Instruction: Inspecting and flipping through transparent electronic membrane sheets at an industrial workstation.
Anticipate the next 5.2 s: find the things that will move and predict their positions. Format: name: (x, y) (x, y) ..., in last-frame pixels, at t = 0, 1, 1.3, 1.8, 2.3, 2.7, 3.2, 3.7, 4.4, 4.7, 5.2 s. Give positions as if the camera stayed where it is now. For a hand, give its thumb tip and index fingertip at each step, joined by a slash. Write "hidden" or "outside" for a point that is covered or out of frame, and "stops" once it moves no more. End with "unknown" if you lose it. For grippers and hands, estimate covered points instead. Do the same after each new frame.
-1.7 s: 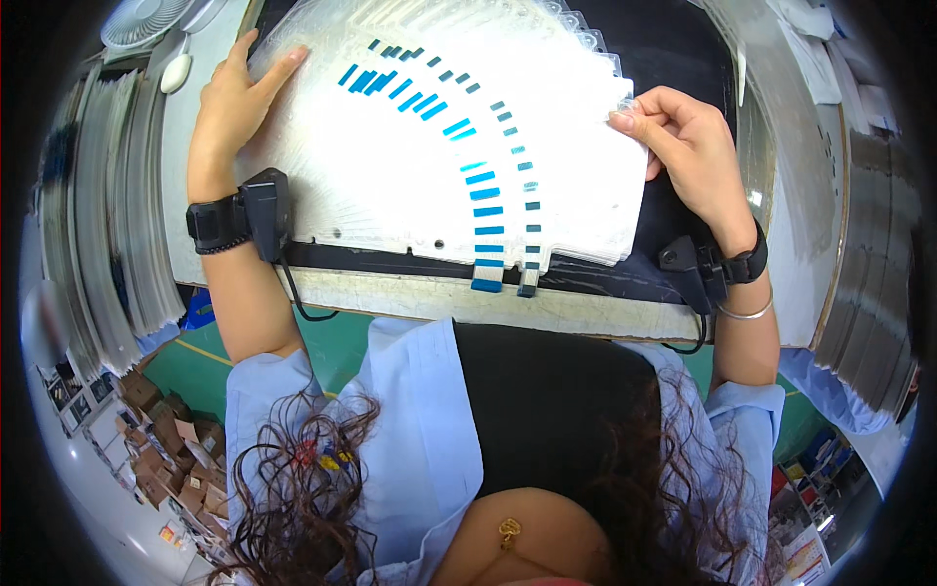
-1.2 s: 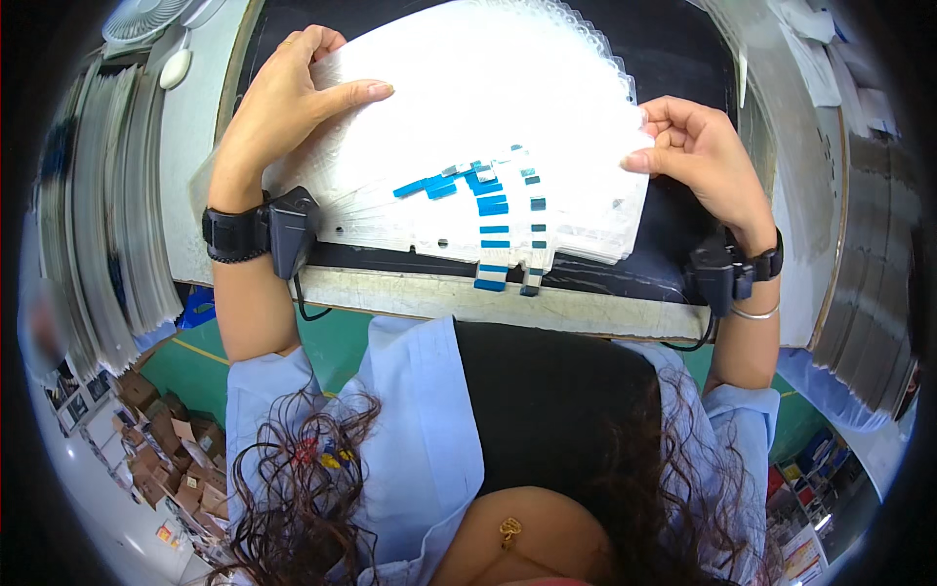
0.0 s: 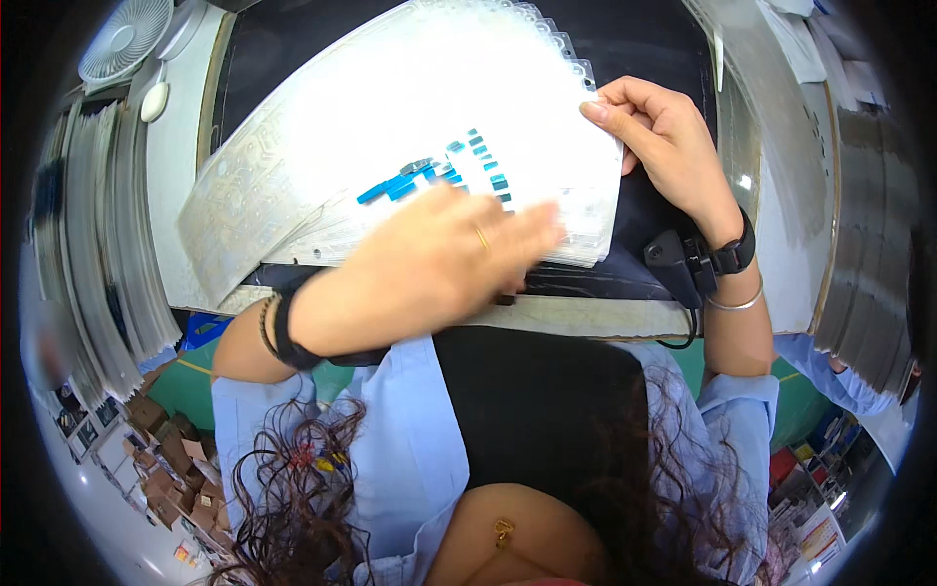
stack of translucent membrane sheets with blue tabs: (425, 144) (421, 141) (419, 143) (419, 144) (415, 147) (419, 145) (416, 141) (412, 144) stops
left hand: (489, 262)/(544, 219) (493, 221)/(536, 157) (486, 225)/(531, 175) (495, 240)/(528, 202) (507, 247)/(552, 202) (496, 183)/(532, 128) (488, 210)/(515, 121) (482, 184)/(491, 92) (489, 209)/(492, 87) stops
right hand: (591, 110)/(592, 114) (580, 81)/(581, 79) (594, 111)/(591, 84) (585, 107)/(575, 88) (606, 158)/(598, 122) (587, 94)/(590, 93) (588, 124)/(600, 122) (595, 120)/(597, 118) (593, 132)/(599, 122) (594, 124)/(601, 126) (590, 123)/(600, 125)

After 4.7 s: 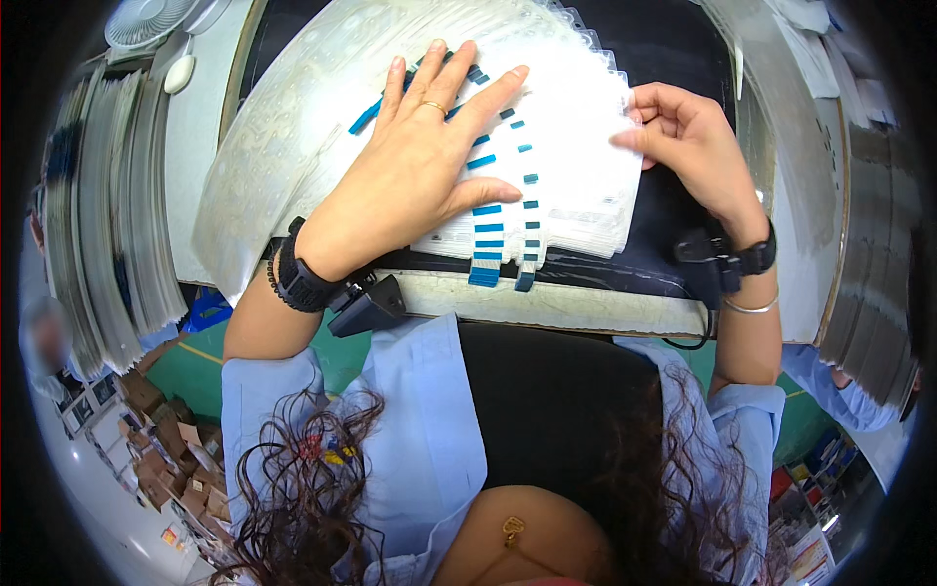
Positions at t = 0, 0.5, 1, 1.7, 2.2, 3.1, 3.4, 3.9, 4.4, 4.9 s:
right hand: (618, 120)/(624, 123) (614, 120)/(623, 123) (603, 109)/(616, 111) (613, 124)/(619, 120) (610, 126)/(620, 120) (617, 128)/(618, 113) (611, 129)/(619, 115) (615, 115)/(624, 128) (610, 110)/(616, 115) (615, 121)/(620, 128)

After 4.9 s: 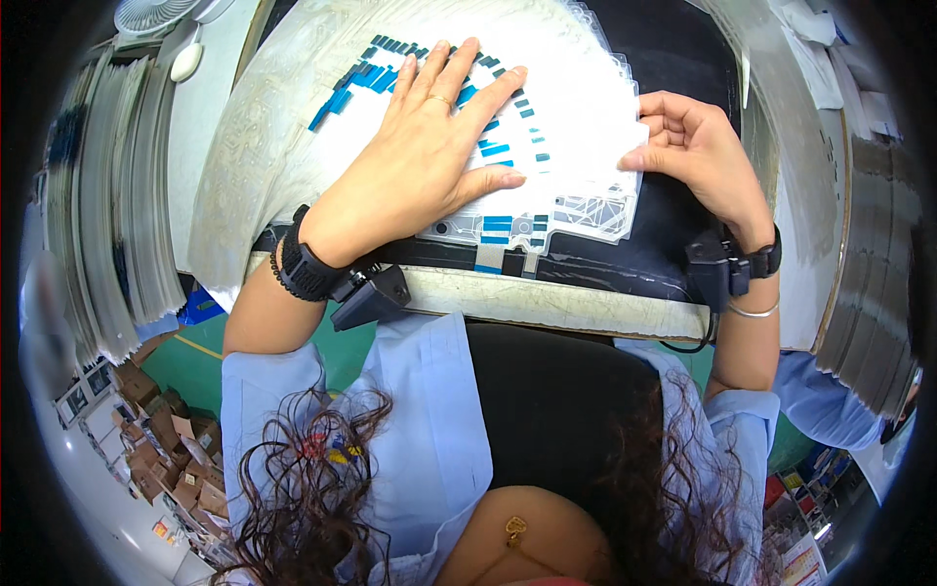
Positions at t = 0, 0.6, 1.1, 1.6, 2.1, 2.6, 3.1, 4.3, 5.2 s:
stack of translucent membrane sheets with blue tabs: (430, 117) (429, 116) (432, 109) (437, 110) (433, 112) (375, 116) (348, 50) (415, 30) (448, 136)
right hand: (626, 127)/(630, 133) (622, 123)/(634, 137) (650, 104)/(627, 90) (638, 120)/(626, 92) (644, 131)/(623, 93) (652, 124)/(651, 81) (663, 90)/(661, 66) (639, 54)/outside (621, 49)/(606, 39)

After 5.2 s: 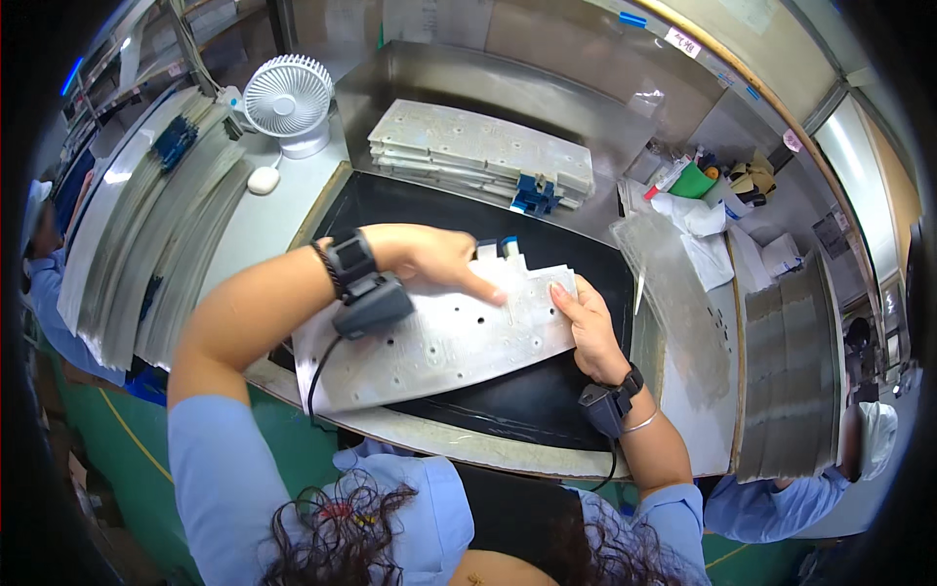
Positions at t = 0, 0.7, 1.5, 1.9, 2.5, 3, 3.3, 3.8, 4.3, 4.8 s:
stack of translucent membrane sheets with blue tabs: (439, 334) (440, 353) (442, 340) (443, 342) (442, 344) (442, 343) (438, 343) (439, 346) stops
left hand: (500, 308)/(465, 298) (467, 310)/(474, 302) (473, 302)/(485, 292) (474, 293)/(482, 295) (472, 295)/(485, 291) (476, 294)/(487, 291) (477, 294)/(483, 290) (466, 295)/(480, 289) stops
right hand: (552, 287)/(544, 279) (569, 300)/(572, 291) (566, 293)/(567, 296) (566, 300)/(565, 302) (566, 300)/(567, 304) (570, 310)/(570, 311) (568, 311)/(567, 310) (566, 306)/(567, 310) (572, 315)/(572, 317) (563, 304)/(561, 302)

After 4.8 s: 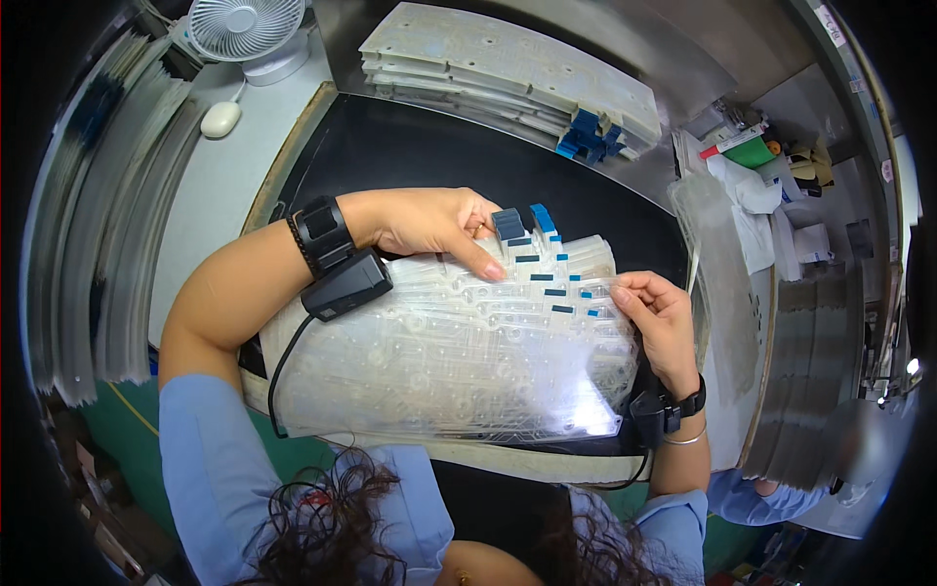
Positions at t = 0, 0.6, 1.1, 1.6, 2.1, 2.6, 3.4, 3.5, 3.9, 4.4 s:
right hand: (617, 287)/(612, 281) (620, 290)/(621, 287) (624, 285)/(621, 280) (627, 287)/(622, 283) (620, 286)/(616, 287) (622, 302)/(623, 308) (616, 283)/(613, 284) (617, 282)/(613, 281) (615, 282)/(613, 266) (618, 279)/(621, 285)

